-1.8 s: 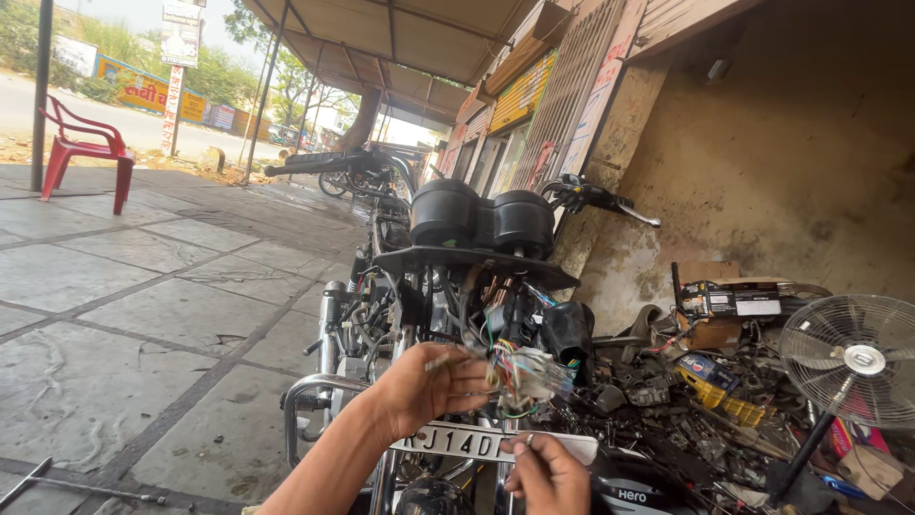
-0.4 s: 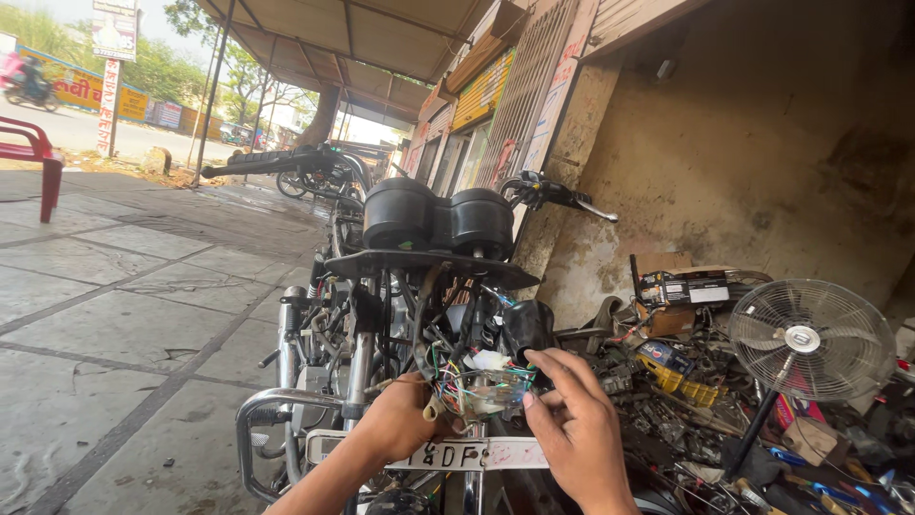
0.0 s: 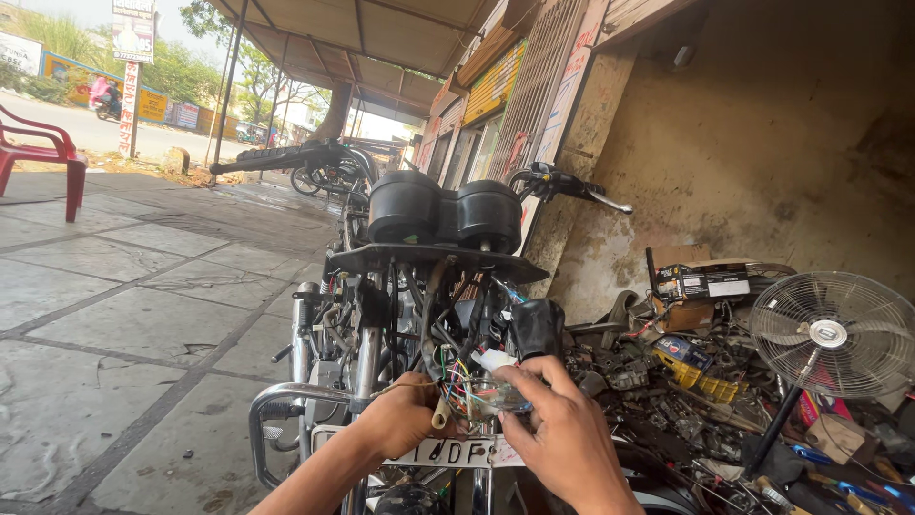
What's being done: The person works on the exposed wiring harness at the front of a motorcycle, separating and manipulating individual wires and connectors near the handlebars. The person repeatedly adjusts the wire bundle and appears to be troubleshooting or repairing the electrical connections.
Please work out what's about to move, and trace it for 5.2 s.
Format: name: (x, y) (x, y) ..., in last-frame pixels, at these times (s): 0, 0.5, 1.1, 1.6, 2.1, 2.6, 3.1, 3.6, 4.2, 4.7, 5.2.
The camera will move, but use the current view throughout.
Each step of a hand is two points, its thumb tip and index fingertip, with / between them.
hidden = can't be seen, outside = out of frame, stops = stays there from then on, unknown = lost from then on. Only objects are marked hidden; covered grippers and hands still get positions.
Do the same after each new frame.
multicolored wiring harness bundle with connectors: (479, 388) (481, 392) (483, 396) (469, 499) outside outside outside outside outside outside outside
left hand: (460, 430)/(464, 415) (444, 427)/(458, 418) (444, 420)/(455, 419) outside outside outside outside outside outside outside outside
right hand: (508, 422)/(500, 369) (528, 419)/(512, 386) (538, 404)/(522, 379) outside/(492, 497) outside outside outside outside outside outside outside

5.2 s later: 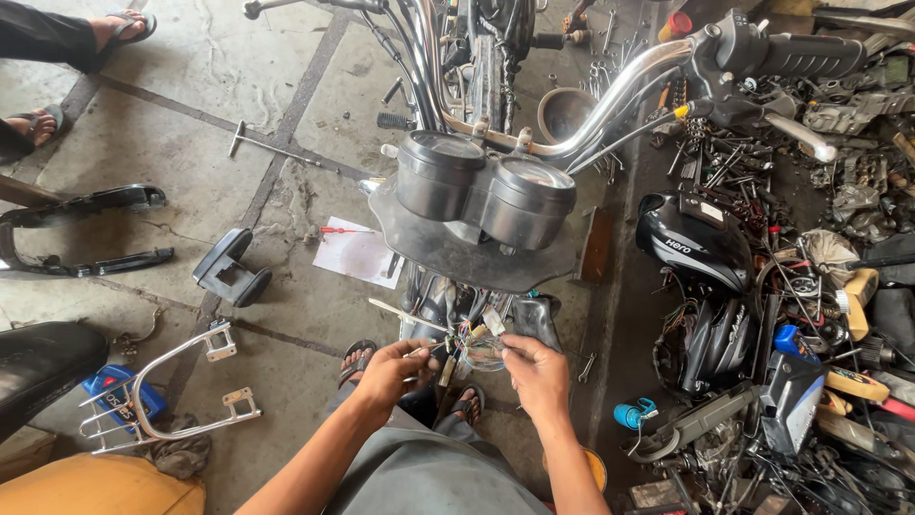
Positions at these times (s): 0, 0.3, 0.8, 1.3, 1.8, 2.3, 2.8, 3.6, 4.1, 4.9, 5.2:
left hand: (425, 351)/(432, 346) (415, 350)/(427, 337) (421, 372)/(431, 353) (418, 373)/(426, 359) (418, 336)/(428, 334) (424, 377)/(424, 366) (415, 376)/(424, 366) (415, 367)/(419, 351) (404, 319)/(408, 315) (435, 360)/(446, 344) (460, 348)/(468, 334)
right hand: (505, 352)/(503, 339) (503, 352)/(499, 339) (497, 354)/(493, 341) (490, 356)/(488, 343) (490, 354)/(487, 342) (491, 355)/(488, 344) (491, 357)/(487, 345) (487, 356)/(482, 345) (496, 361)/(487, 344) (494, 353)/(481, 341) (494, 357)/(479, 334)

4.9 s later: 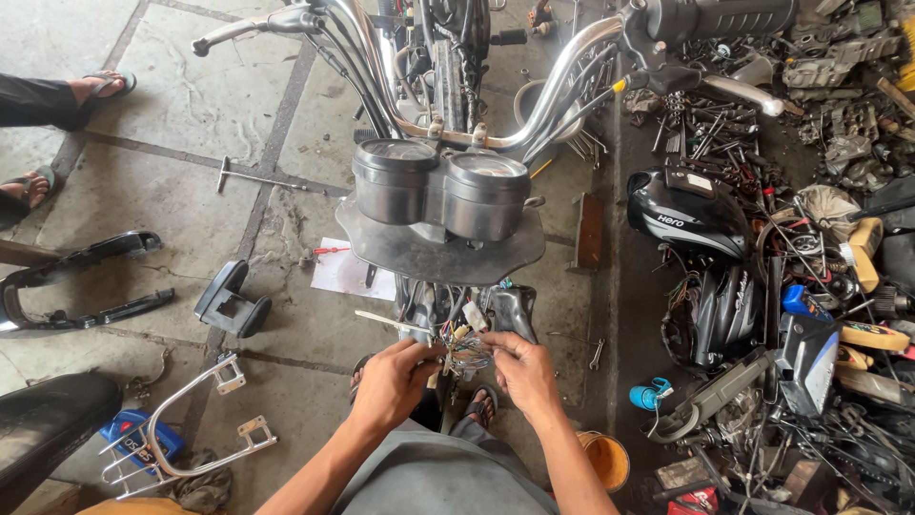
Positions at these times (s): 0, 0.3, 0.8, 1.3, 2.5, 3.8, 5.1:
multicolored wiring harness bundle with connectors: (463, 348) (467, 350) (461, 348) (453, 352) (433, 351) stops
left hand: (435, 366)/(444, 348) (459, 350)/(465, 336) (445, 336)/(448, 332) (441, 344)/(443, 338) (433, 331)/(434, 334) (442, 328)/(434, 324) (430, 326)/(447, 314)
right hand: (495, 352)/(482, 341) (495, 355)/(478, 334) (506, 358)/(494, 346) (462, 374)/(452, 375) (407, 364)/(412, 342) (427, 358)/(412, 369) (452, 361)/(435, 367)

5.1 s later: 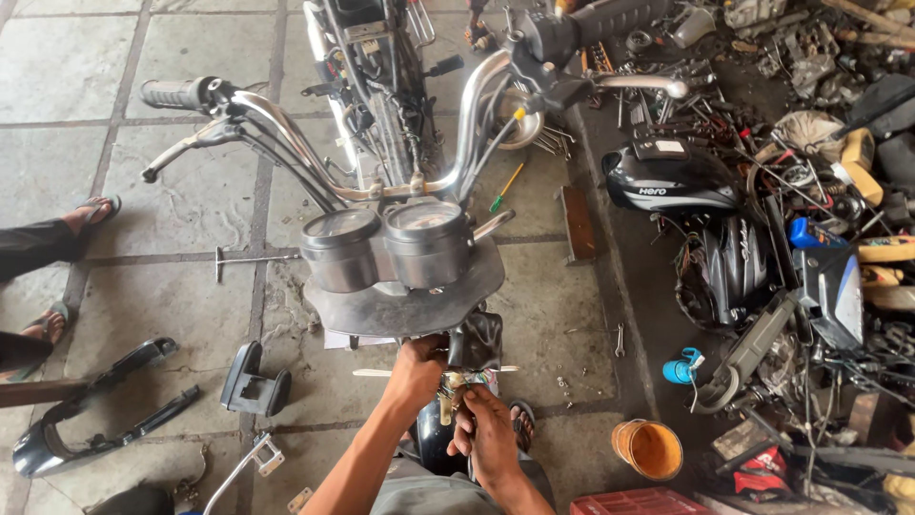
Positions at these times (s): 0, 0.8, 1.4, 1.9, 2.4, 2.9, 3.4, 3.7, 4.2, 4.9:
multicolored wiring harness bundle with connectors: (455, 386) (469, 382) (471, 383) (473, 384) (475, 380) (477, 380) (478, 385) (476, 390) (483, 393) (516, 369)
left hand: (442, 363)/(457, 347) (458, 355)/(468, 342) (462, 355)/(470, 343) (466, 355)/(471, 344) (467, 352)/(473, 339) (472, 356)/(478, 347) (471, 359)/(478, 352) (475, 361)/(482, 351) (478, 363)/(487, 351) (502, 356)/(503, 346)
right hand: (471, 393)/(457, 402) (485, 390)/(473, 398) (488, 388)/(475, 398) (489, 386)/(475, 397) (491, 377)/(482, 394) (490, 373)/(476, 376) (489, 373)/(477, 385) (495, 383)/(480, 392) (496, 382)/(483, 390) (551, 367)/(546, 378)

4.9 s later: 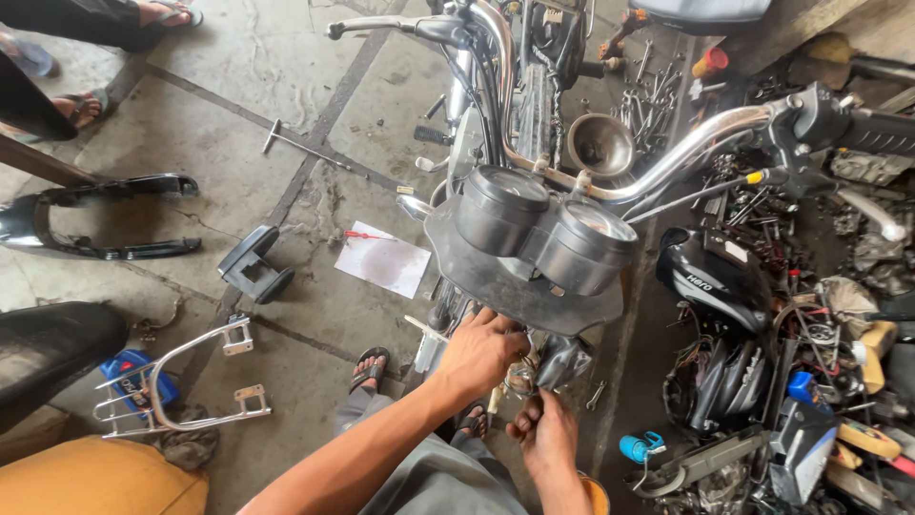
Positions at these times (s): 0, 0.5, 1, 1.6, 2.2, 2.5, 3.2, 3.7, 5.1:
multicolored wiring harness bundle with connectors: (518, 375) (517, 387) (496, 386) (482, 376) (463, 379) (451, 382) (438, 409) (459, 384) (490, 371)
left hand: (519, 360)/(524, 350) (513, 372)/(519, 369) (490, 364)/(492, 356) (488, 360)/(490, 357) (463, 370)/(471, 357) (446, 381)/(445, 369) (444, 408)/(449, 395) (437, 364)/(436, 355) (473, 363)/(457, 327)
right hand: (543, 388)/(534, 395) (541, 389)/(530, 397) (516, 391)/(505, 397) (500, 382)/(492, 393) (481, 388)/(472, 398) (469, 393)/(461, 401) (461, 412)/(454, 421) (479, 416)/(472, 423) (504, 433)/(502, 397)

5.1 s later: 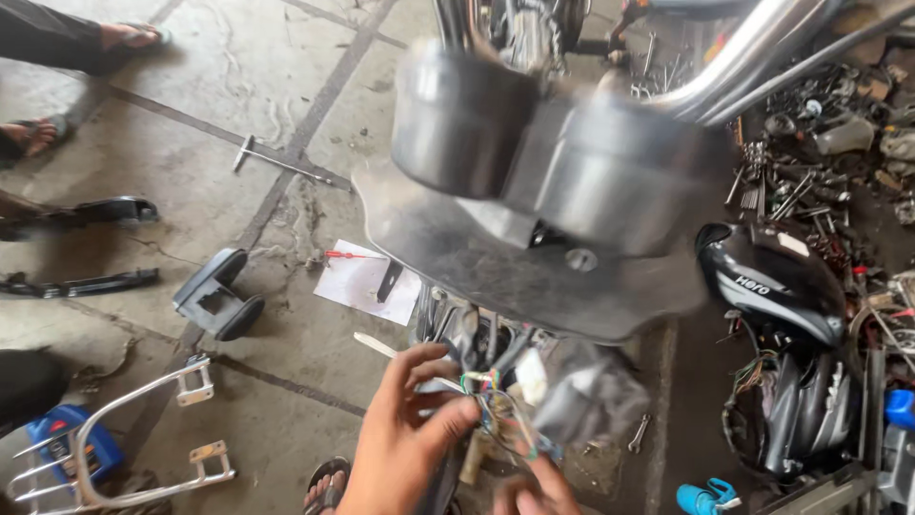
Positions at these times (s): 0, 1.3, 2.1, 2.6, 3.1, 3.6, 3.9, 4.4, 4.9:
multicolored wiring harness bundle with connectors: (497, 411) (544, 459) (597, 459) (625, 441) (610, 431) (578, 408) (594, 411) (678, 440) (706, 455)
left hand: (467, 401)/(446, 352) (480, 489)/(484, 462) (523, 489)/(537, 466) (589, 478)/(540, 426) (536, 430)/(556, 409) (563, 424)/(563, 412) (577, 437)/(588, 414) (619, 450)/(614, 438) (630, 472)/(616, 453)
right hand: (524, 492)/(518, 444) outside/(599, 462) (652, 487)/(622, 457) (636, 454)/(621, 431) (616, 442)/(612, 420) (597, 448)/(605, 421) (609, 436)/(613, 415) (732, 456)/(726, 448) (763, 458)/(754, 456)

